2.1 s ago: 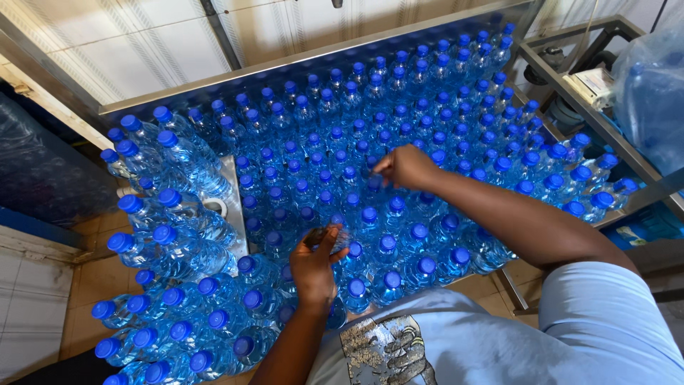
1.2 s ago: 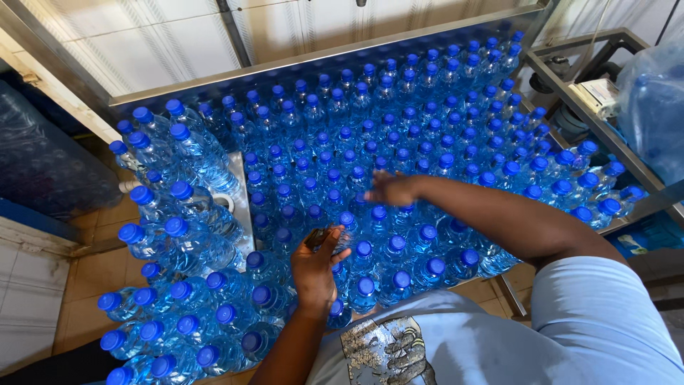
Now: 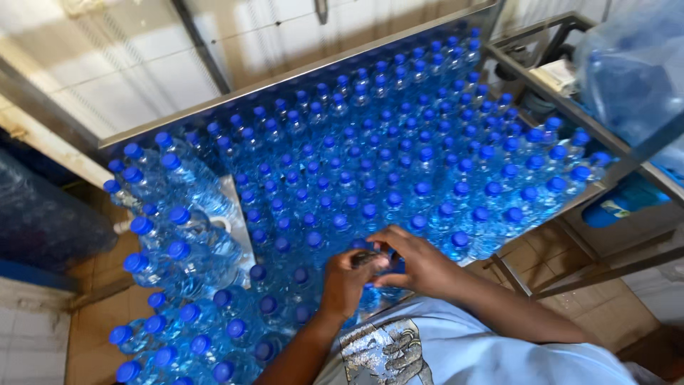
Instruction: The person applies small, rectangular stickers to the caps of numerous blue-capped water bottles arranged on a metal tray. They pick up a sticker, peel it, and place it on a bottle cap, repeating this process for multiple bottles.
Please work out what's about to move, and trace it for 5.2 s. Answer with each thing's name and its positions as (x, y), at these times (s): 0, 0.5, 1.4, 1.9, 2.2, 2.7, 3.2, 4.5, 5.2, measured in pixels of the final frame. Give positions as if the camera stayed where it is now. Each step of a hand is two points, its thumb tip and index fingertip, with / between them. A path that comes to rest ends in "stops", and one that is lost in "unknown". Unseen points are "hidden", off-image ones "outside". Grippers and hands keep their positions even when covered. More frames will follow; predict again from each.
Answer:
stack of clear plastic cap seals: (364, 258) (413, 257) (432, 287) (353, 291) (322, 293) (293, 280) (302, 258) (315, 244) (302, 249)
clear plastic cap seal: hidden (436, 251) (458, 283) (377, 289) (349, 287) (345, 207) (338, 186) hidden hidden
clear plastic cap seal: hidden hidden hidden hidden hidden hidden hidden (333, 232) (346, 170)
left hand: (385, 265)/(386, 263) (434, 267)/(430, 262) (457, 298)/(447, 293) (376, 299)/(371, 293) (342, 301)/(342, 296) (308, 279)/(310, 274) (307, 255)/(312, 248) (331, 244)/(329, 242) (316, 254)/(318, 246)
right hand: (374, 292)/(366, 247) (434, 271)/(440, 253) (457, 300)/(461, 277) (379, 304)/(383, 287) (354, 291)/(360, 289) (353, 213)/(346, 209) (340, 208)/(337, 197) (336, 238)/(335, 230) (339, 176)/(335, 172)

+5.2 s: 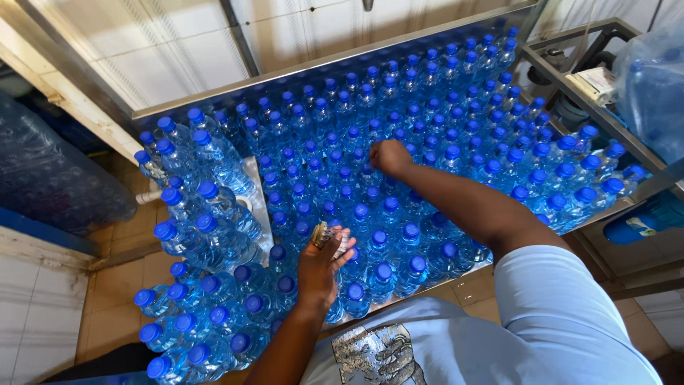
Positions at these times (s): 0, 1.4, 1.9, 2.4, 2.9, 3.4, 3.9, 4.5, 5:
stack of clear plastic cap seals: (326, 235) (316, 240) (312, 244) (312, 246) (310, 244) (314, 242) (319, 241) (318, 245) (317, 253)
clear plastic cap seal: hidden (329, 226) (359, 146) (356, 143) hidden hidden hidden hidden hidden
clear plastic cap seal: hidden hidden hidden hidden hidden (324, 227) (338, 230) (337, 238) (362, 128)
left hand: (340, 241)/(341, 233) (329, 239)/(327, 234) (321, 242)/(322, 237) (322, 245)/(322, 241) (317, 245)/(317, 240) (327, 242)/(323, 240) (332, 241)/(329, 240) (331, 243)/(331, 242) (324, 254)/(327, 249)
right hand: (365, 167)/(362, 162) (331, 228)/(329, 222) (359, 148)/(352, 146) (349, 153)/(349, 144) (326, 178)/(333, 139) (329, 238)/(321, 227) (337, 230)/(332, 224) (345, 237)/(342, 243) (359, 130)/(352, 123)

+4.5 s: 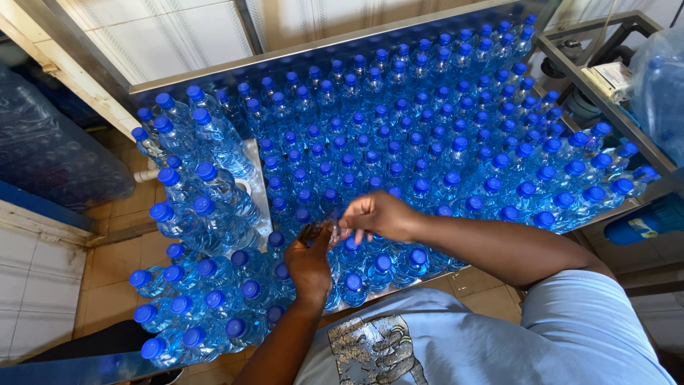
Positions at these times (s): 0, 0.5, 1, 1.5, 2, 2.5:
stack of clear plastic cap seals: (317, 233) (316, 242) (313, 243) (310, 237) (342, 257) (315, 254)
clear plastic cap seal: (338, 228) (368, 115) hidden hidden hidden hidden
clear plastic cap seal: hidden hidden hidden hidden (364, 253) (332, 250)
left hand: (331, 232)/(331, 231) (323, 243)/(327, 238) (326, 243)/(332, 237) (327, 236)/(332, 229) (360, 267)/(362, 261) (330, 262)/(332, 255)
right hand: (346, 227)/(343, 233) (364, 116)/(357, 109) (327, 131)/(340, 103) (338, 236)/(329, 198) (365, 260)/(364, 251) (343, 267)/(332, 258)

